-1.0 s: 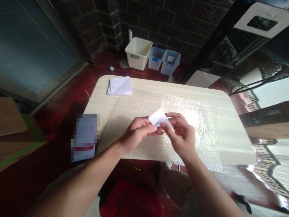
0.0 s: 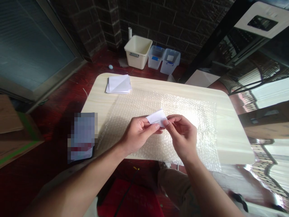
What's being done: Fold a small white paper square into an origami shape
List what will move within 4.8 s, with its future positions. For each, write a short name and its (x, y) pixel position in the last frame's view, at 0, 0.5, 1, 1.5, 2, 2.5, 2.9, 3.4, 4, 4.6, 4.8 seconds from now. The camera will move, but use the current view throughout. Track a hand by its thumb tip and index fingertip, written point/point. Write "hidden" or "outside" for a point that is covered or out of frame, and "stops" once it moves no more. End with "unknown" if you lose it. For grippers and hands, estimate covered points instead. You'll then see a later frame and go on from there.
left hand: (164, 124)/(167, 123) (163, 123)/(163, 117) (160, 121)/(160, 119) (161, 121)/(160, 119) (161, 122)/(160, 119) (160, 121)/(159, 121) (161, 120)/(160, 121) (159, 118)/(158, 121) (159, 120)/(156, 124) (160, 121)/(159, 120) (160, 120)/(158, 121)

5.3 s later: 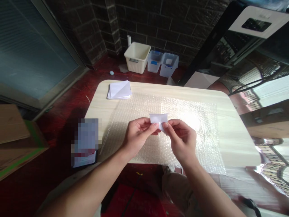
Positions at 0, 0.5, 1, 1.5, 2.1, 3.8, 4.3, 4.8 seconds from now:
small folded white paper: (158, 120) (157, 121) (156, 121) (154, 119) (159, 121) (161, 123) (169, 126) (167, 142)
left hand: (160, 124)/(160, 125) (161, 124)/(161, 122) (160, 124)/(160, 122) (158, 121)/(158, 121) (163, 124)/(164, 124) (161, 127)/(162, 128) (178, 131)/(168, 131) (172, 141)/(167, 142)

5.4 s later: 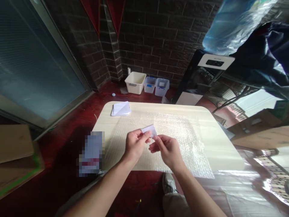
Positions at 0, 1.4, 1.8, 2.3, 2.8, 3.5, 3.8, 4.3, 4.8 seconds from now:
small folded white paper: (149, 131) (153, 126) (151, 130) (148, 127) (148, 127) (151, 128) stops
left hand: (151, 131)/(151, 136) (153, 128)/(153, 133) (153, 129)/(154, 130) (148, 125)/(150, 129) (149, 126)/(150, 128) (149, 126)/(151, 131) (151, 129)/(150, 133) (153, 129)/(152, 131) (152, 130)/(155, 135)
right hand: (153, 136)/(150, 142) (154, 134)/(156, 131) (155, 135)/(154, 136) (153, 138)/(149, 135) (155, 132)/(157, 127) (155, 132)/(156, 131) (155, 132)/(157, 130) (161, 129)/(157, 126) (155, 132)/(156, 132)

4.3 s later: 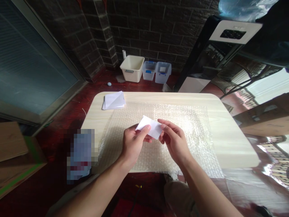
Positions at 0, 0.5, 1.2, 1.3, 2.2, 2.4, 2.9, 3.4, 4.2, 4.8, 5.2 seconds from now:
small folded white paper: (150, 127) (151, 126) (151, 126) (150, 125) (148, 129) (147, 129) (145, 128) (154, 130) (150, 137) (152, 139) (148, 141)
left hand: (151, 126)/(151, 128) (151, 127)/(155, 132) (149, 124)/(153, 127) (149, 124)/(153, 127) (153, 128)/(155, 129) (151, 127)/(152, 128) (150, 126)/(152, 128) (146, 125)/(145, 121) (151, 131)/(152, 137) stops
right hand: (163, 125)/(158, 121) (154, 130)/(156, 129) (160, 128)/(157, 133) (160, 128)/(158, 136) (161, 130)/(156, 126) (160, 132)/(153, 127) (157, 135)/(149, 126) (161, 128)/(160, 128) (155, 133)/(156, 140) (158, 135)/(154, 131) (158, 140)/(152, 136)

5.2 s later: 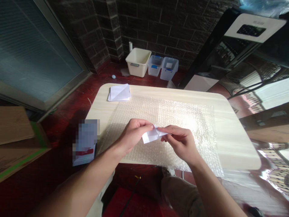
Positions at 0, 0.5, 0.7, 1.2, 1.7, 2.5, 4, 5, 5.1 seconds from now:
small folded white paper: (153, 134) (153, 132) (153, 131) (150, 133) (151, 132) (157, 125) (166, 128) (155, 120) (154, 118)
left hand: (156, 126)/(157, 131) (156, 124)/(158, 126) (157, 123)/(157, 122) (157, 123)/(155, 125) (157, 123)/(155, 124) (166, 133)/(159, 123) (171, 136)/(163, 132) (161, 128)/(158, 126) (161, 127)/(157, 126)
right hand: (164, 134)/(157, 129) (165, 134)/(158, 129) (167, 134)/(159, 127) (164, 138)/(154, 131) (160, 134)/(156, 132) (164, 127)/(164, 131) (170, 124)/(168, 129) (163, 126)/(162, 133) (163, 127)/(160, 132)

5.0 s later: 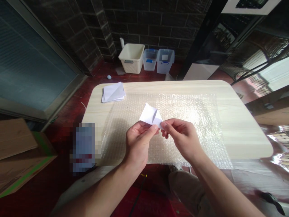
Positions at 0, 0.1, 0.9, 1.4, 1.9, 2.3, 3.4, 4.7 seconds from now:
small folded white paper: (151, 116) (150, 115) (161, 123) (162, 124) (162, 124) (163, 126) (153, 116) (161, 117)
left hand: (159, 124)/(155, 122) (158, 124)/(154, 123) (168, 131)/(162, 129) (168, 133)/(163, 129) (165, 129)/(163, 128) (166, 130)/(162, 131) (155, 122)/(152, 124) (164, 125)/(161, 126)
right hand: (160, 122)/(160, 130) (160, 124)/(158, 129) (161, 123)/(164, 133) (167, 118)/(167, 130) (165, 117)/(163, 128) (165, 117)/(166, 132) (158, 123)/(160, 135) (162, 118)/(166, 129)

